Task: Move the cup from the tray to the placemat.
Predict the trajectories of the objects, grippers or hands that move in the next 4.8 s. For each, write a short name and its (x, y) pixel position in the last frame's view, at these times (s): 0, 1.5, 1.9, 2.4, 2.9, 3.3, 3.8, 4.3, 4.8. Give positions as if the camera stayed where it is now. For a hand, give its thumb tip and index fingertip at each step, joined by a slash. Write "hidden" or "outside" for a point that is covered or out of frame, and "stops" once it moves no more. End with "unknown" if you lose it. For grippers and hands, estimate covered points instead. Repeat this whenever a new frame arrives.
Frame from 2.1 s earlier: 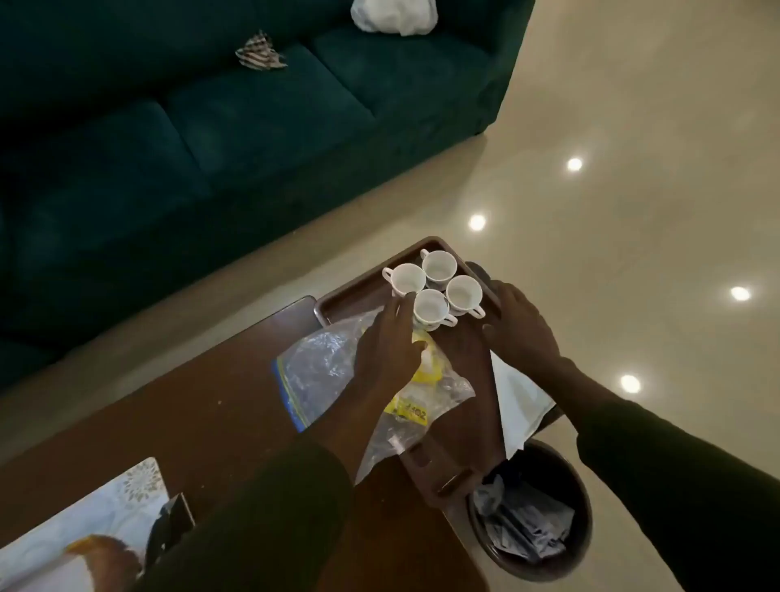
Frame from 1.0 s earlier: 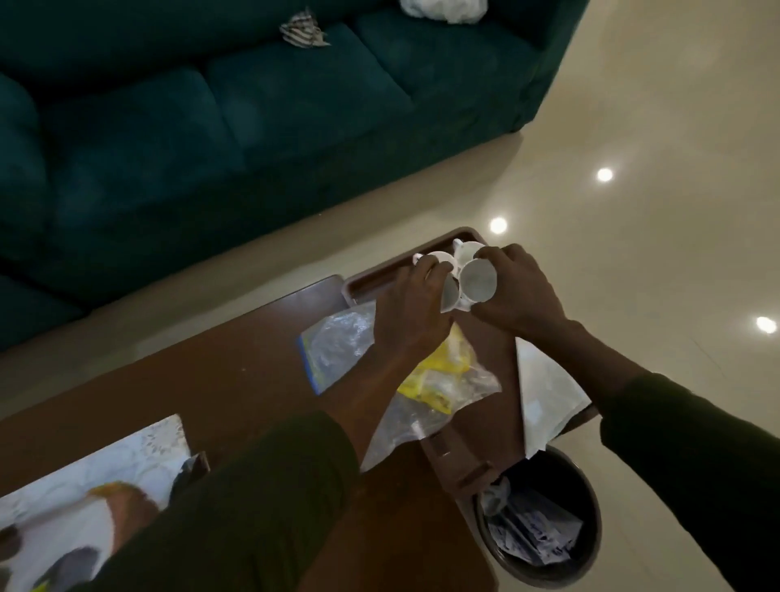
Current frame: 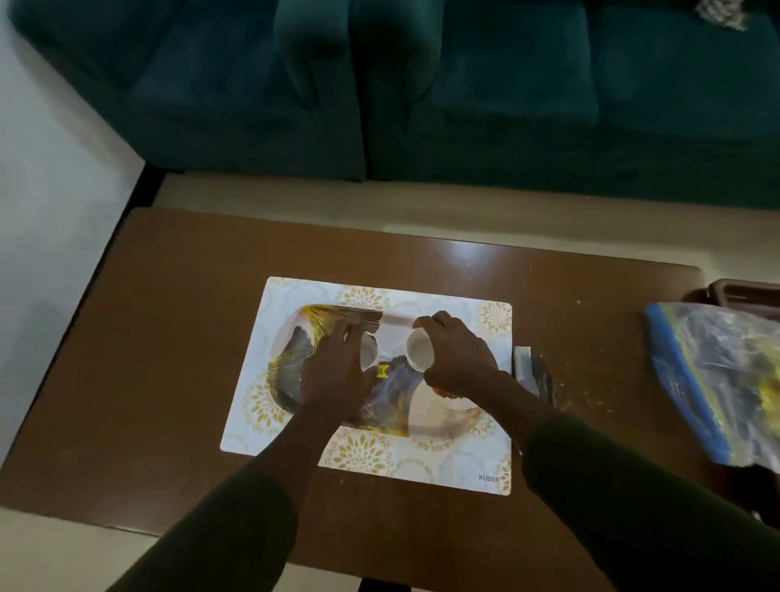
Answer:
small white cup: (367, 350) (376, 328) stops
small white cup: outside outside outside outside outside outside outside (693, 278) (430, 370)
small white cup: outside outside outside outside outside outside outside (731, 271) (485, 350)
left hand: (379, 366)/(365, 329) (391, 347)/(368, 304) (397, 264)/(371, 237) (711, 306)/(692, 251) outside outside outside (711, 300)/(691, 255) (453, 387)/(422, 347)
right hand: (423, 378)/(418, 326) (400, 355)/(428, 307) (480, 284)/(505, 243) outside outside outside outside (734, 296)/(750, 254) (483, 383)/(478, 324)

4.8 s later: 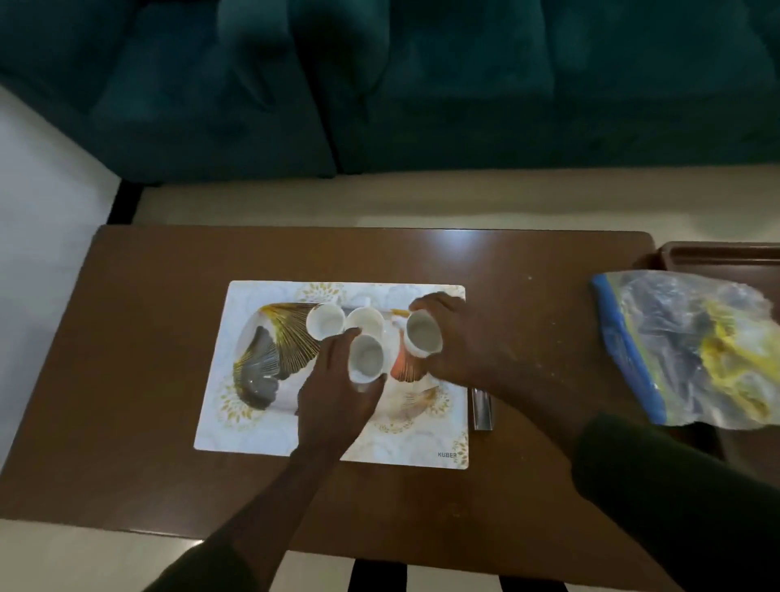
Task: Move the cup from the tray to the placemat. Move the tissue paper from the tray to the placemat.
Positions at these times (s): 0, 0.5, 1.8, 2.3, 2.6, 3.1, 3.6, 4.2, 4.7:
small white cup: (366, 358) (330, 377) (318, 363) stops
small white cup: (423, 333) (376, 382) (357, 369) stops
left hand: (390, 371)/(360, 336) (350, 385)/(312, 367) (330, 377)/(293, 350) (355, 316)/(334, 296) (487, 314)/(463, 291) outside outside outside outside
right hand: (417, 365)/(412, 309) (387, 407)/(354, 371) (341, 371)/(381, 345) (510, 296)/(514, 287) (649, 348)/(641, 337) outside outside outside outside

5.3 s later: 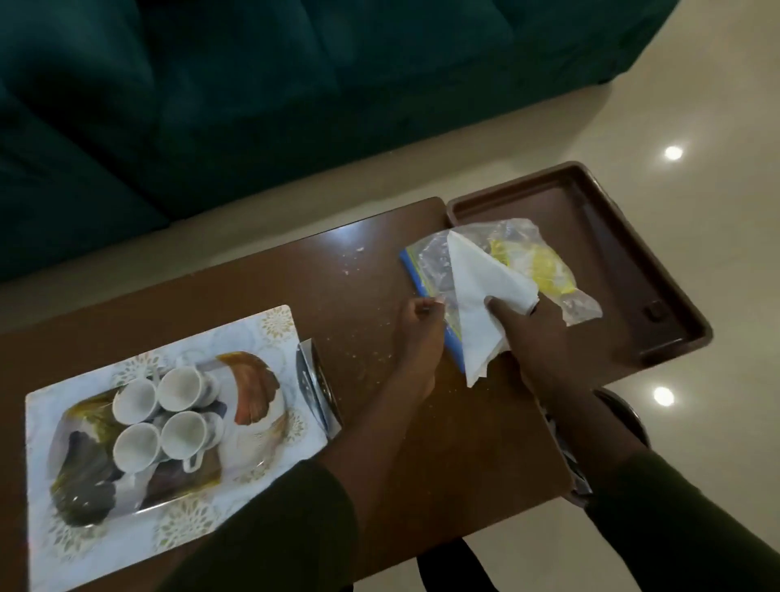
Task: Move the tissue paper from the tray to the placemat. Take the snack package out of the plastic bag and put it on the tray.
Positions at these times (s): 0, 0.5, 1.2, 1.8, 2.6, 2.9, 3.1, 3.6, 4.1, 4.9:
folded white tissue paper: (484, 297) (317, 353) (309, 364) (301, 388) (310, 400) stops
left hand: (440, 302)/(442, 303) (238, 332)/(248, 329) (251, 344)/(281, 353) (251, 346)/(276, 359) (182, 342)/(205, 357) (103, 359)/(126, 373) (120, 376)/(142, 387) (221, 379)/(225, 359) (323, 344)/(321, 328) (435, 324)/(443, 317)
right hand: (490, 300)/(501, 291) (318, 351)/(348, 332) (297, 376)/(325, 356) (304, 395)/(312, 372) (274, 356)/(285, 333) (216, 364)/(229, 344) (250, 367)/(269, 342) (332, 396)/(338, 375) (423, 365)/(414, 364) (479, 317)/(484, 315)

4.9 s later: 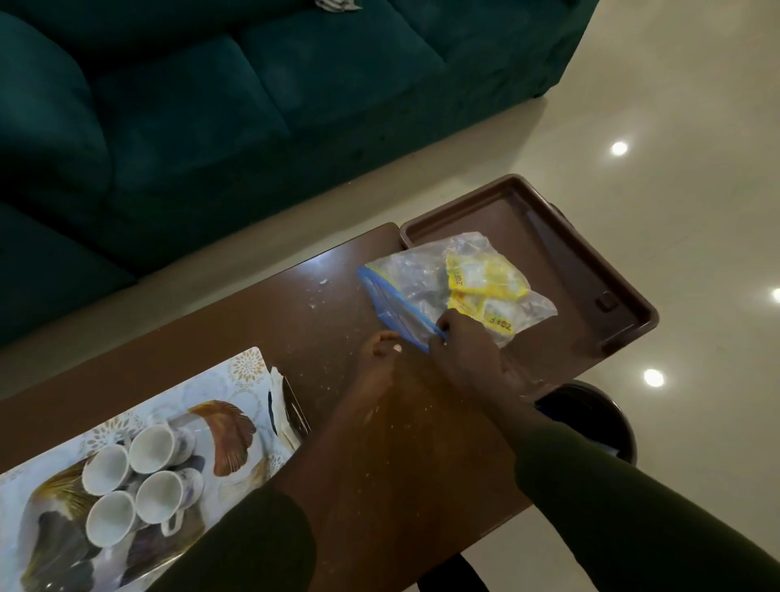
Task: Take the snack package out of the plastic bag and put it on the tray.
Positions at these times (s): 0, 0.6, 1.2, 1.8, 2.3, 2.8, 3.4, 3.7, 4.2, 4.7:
clear zip bag with blue seal: (453, 290) (464, 286) (414, 330) (403, 368) (383, 359) (378, 370) (359, 317) (363, 325) (397, 311) (409, 306)
yellow Zoff snack package: (486, 276) (475, 301) (394, 370) (388, 374) (376, 360) (384, 297) (440, 230) (495, 250) (510, 293) (510, 293)
yellow Zoff snack package: (485, 314) (445, 354) (395, 404) hidden hidden (380, 375) (352, 333) (352, 338) (382, 320) (390, 317)
left hand: (396, 345)/(403, 337) (441, 312)/(444, 287) (386, 323)/(397, 309) (362, 385)/(369, 363) (338, 370)/(344, 335) (329, 330)/(300, 277) (314, 312)/(301, 262) (320, 310)/(306, 262) (358, 300)/(350, 253) (375, 288)/(364, 242)
right hand: (436, 333)/(442, 330) (518, 287)/(509, 301) (438, 319)/(469, 344) (368, 378)/(381, 367) (364, 375)/(366, 345) (377, 292)/(378, 264) (458, 226)/(445, 212) (504, 251)/(503, 236) (483, 295)/(485, 292) (474, 225)/(459, 222)

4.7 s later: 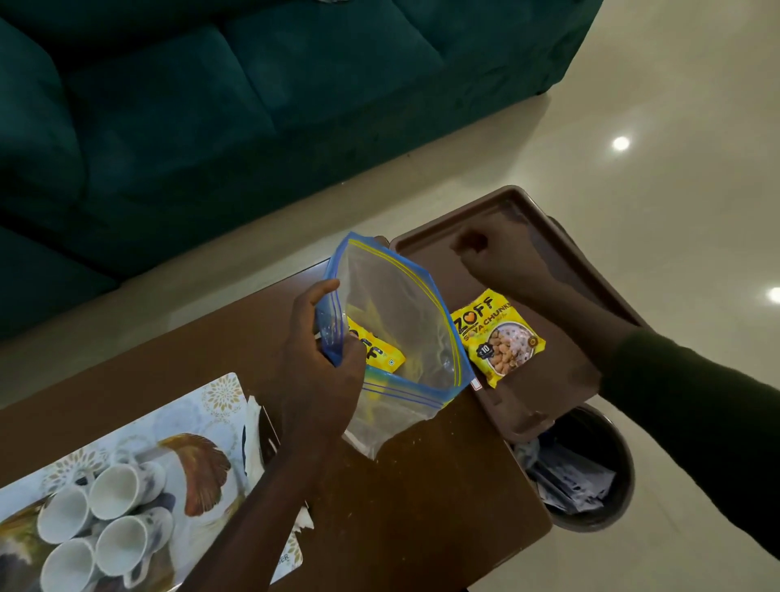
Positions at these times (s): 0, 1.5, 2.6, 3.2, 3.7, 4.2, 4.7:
clear zip bag with blue seal: (392, 344) (391, 342) (391, 335) (401, 337) (411, 333) (426, 372) (423, 389)
yellow Zoff snack package: (373, 353) (404, 351) (558, 263) (539, 309) (536, 304) (547, 299) (547, 299)
left hand: (352, 333)/(338, 284) (349, 341)/(332, 295) (347, 340)/(338, 288) (355, 347)/(350, 296) (369, 330)/(365, 281) (416, 321)/(376, 261) (387, 353)/(384, 330)
right hand: (467, 252)/(451, 248) (383, 337)/(386, 325) (552, 253)/(533, 230) (542, 288)/(518, 276) (518, 283)/(513, 270) (445, 402)/(428, 313) (488, 367)/(463, 334)

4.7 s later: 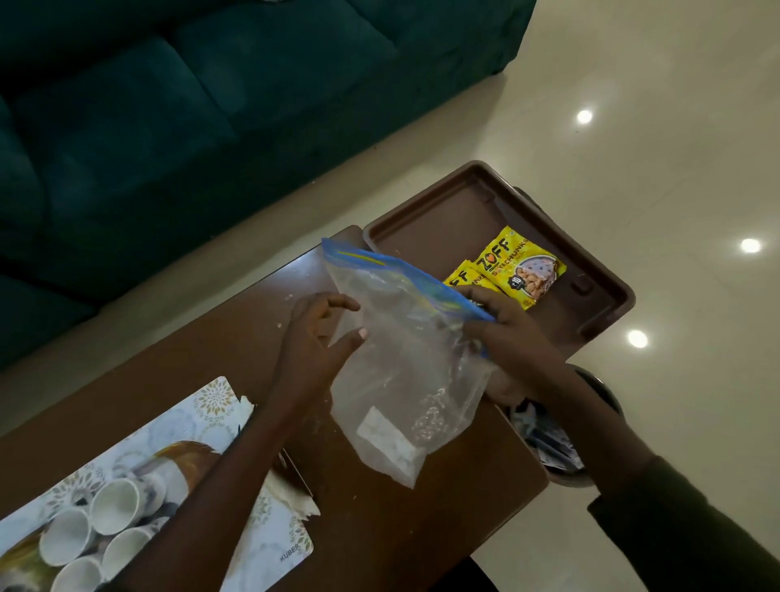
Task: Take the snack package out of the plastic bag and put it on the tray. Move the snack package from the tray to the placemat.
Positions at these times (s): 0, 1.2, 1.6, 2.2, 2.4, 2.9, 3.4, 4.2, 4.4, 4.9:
clear zip bag with blue seal: (405, 360) (381, 374) (367, 359) (406, 370) (413, 385) (462, 376) (646, 395) (572, 417) stops
yellow Zoff snack package: (469, 282) (469, 282) (469, 282) (469, 282) (469, 282) (469, 282) (469, 282) (469, 282) (469, 282) (477, 301)
left hand: (366, 331)/(360, 308) (326, 383)/(304, 334) (308, 373)/(305, 335) (355, 369)/(345, 355) (389, 379)/(394, 378) (458, 353)/(480, 374) (582, 328)/(607, 352) (472, 310)/(474, 301) (454, 304)/(449, 294) (493, 293)/(489, 297)
right hand: (465, 331)/(436, 302) (420, 348)/(410, 339) (426, 364)/(418, 324) (446, 345)/(457, 347) (452, 358)/(442, 346) (438, 395)/(466, 363) (681, 416)/(708, 374) (660, 334)/(670, 312) (621, 281)/(620, 258) (528, 259)/(541, 236)

